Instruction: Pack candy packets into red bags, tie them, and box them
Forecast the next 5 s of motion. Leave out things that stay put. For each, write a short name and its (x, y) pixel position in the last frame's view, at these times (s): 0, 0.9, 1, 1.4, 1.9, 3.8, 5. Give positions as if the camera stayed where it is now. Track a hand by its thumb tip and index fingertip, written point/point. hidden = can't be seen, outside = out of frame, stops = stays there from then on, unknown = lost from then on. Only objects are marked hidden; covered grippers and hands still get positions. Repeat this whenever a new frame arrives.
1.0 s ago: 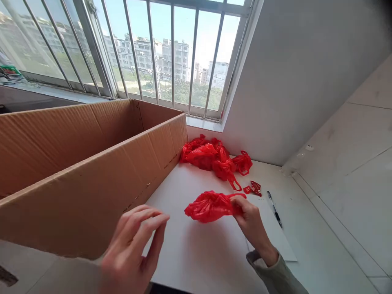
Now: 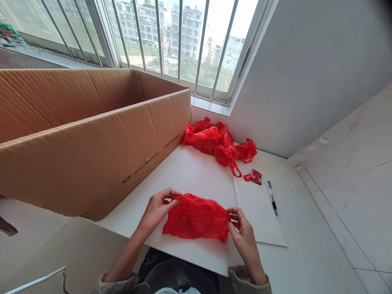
red plastic bag with candy packets: (196, 219) (209, 212) (208, 214) (209, 221) (216, 219) (205, 222) (203, 218)
left hand: (178, 198)/(183, 195) (192, 188)/(190, 192) (192, 192)/(192, 194) (201, 201)/(206, 207) (185, 206)/(193, 210) (184, 235)/(172, 229) (183, 214)/(185, 198)
right hand: (229, 220)/(225, 211) (245, 208)/(244, 209) (243, 210)/(242, 208) (227, 211)/(218, 206) (270, 233)/(277, 227) (223, 230)/(219, 220) (223, 225)/(205, 222)

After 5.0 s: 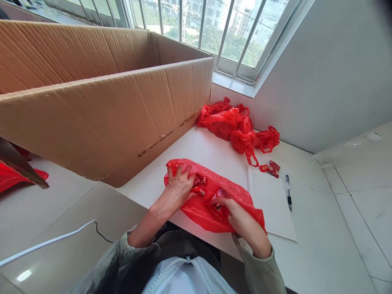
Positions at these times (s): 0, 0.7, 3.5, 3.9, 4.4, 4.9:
red plastic bag with candy packets: (211, 198) (212, 197) (201, 187) (202, 183) (210, 182) (214, 186)
left hand: (192, 192)/(194, 177) (185, 186)/(187, 185) (182, 184)/(188, 179) (175, 180)/(179, 167) (176, 184)/(188, 172) (174, 189)/(194, 175)
right hand: (231, 209)/(213, 203) (235, 204)/(220, 201) (205, 181)/(193, 174) (202, 179)/(194, 178) (205, 182)/(200, 180) (230, 183)/(219, 178)

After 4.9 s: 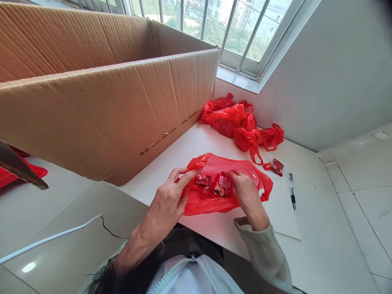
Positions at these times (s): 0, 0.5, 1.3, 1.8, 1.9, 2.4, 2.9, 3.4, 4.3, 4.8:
red plastic bag with candy packets: (219, 185) (217, 185) (216, 183) (213, 185) (216, 186) (225, 184) (233, 191) (262, 194) (226, 174) (233, 184)
left hand: (180, 189)/(200, 174) (174, 191)/(191, 169) (180, 189)/(187, 175) (181, 184)/(173, 170) (190, 183)/(179, 166) (177, 151)/(187, 145) unknown
right hand: (235, 181)/(224, 176) (224, 181)/(217, 173) (220, 198)/(207, 195) (257, 203)/(249, 189) (265, 199)/(283, 183) (295, 164)/(292, 154) (345, 188)/(339, 161) (364, 162)/(367, 131) (256, 144)/(249, 146) (248, 167)/(242, 166)

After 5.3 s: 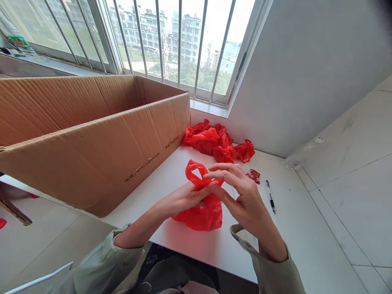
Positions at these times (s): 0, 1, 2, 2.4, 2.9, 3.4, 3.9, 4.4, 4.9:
red plastic bag with candy packets: (201, 208) (197, 222) (200, 221) (198, 225) (203, 223) (200, 223) (199, 223) (199, 227) (198, 220)
left hand: (219, 188)/(218, 200) (208, 199)/(201, 203) (170, 197)/(167, 206) (169, 201)/(158, 218) (184, 200)/(193, 202) (204, 206)/(200, 230) (207, 213)/(207, 210) (208, 207)/(201, 219) (207, 215)/(197, 213)
right hand: (214, 189)/(205, 176) (208, 195)/(202, 182) (236, 201)/(230, 205) (237, 210)/(232, 214) (232, 205)/(228, 216) (202, 195)/(207, 206) (213, 216)/(210, 224) (210, 205)/(204, 205) (216, 230)/(212, 239)

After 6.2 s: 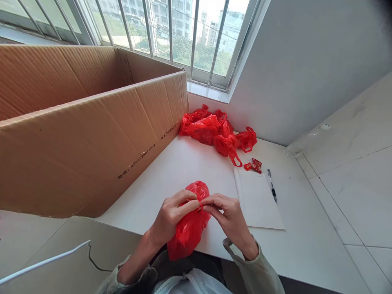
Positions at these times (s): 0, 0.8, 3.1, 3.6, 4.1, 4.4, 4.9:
red plastic bag with candy packets: (189, 222) (188, 213) (128, 111) hidden hidden hidden hidden
red plastic bag with candy packets: (226, 145) (226, 145) hidden (223, 144) (209, 182) (204, 209) (202, 212)
left hand: (197, 206)/(201, 210) (148, 227)/(150, 225) unknown
right hand: (204, 207)/(198, 208) (187, 214)/(184, 218) (105, 70)/(99, 67) (223, 144)/(228, 133) (231, 179)/(213, 169) (226, 206)/(214, 186) (221, 205)/(219, 207)

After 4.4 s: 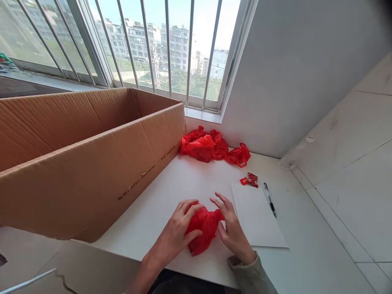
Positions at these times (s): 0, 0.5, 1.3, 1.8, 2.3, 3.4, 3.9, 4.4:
red plastic bag with candy packets: (203, 228) (202, 232) (202, 224) (202, 227) (195, 227) (219, 230) (203, 236) (201, 233)
left hand: (195, 227)/(205, 208) (193, 216)/(192, 223) (182, 212)/(181, 214) (186, 214)/(175, 192) (167, 204)/(164, 198) (205, 234)/(210, 239) (185, 233)/(181, 238) (178, 244)/(182, 232)
right hand: (224, 223)/(211, 202) (220, 222)/(217, 224) (235, 215)/(233, 214) (225, 226)/(218, 217) (215, 251)/(214, 263) (210, 257)/(208, 223) (223, 229)/(219, 236) (219, 226)/(220, 223)

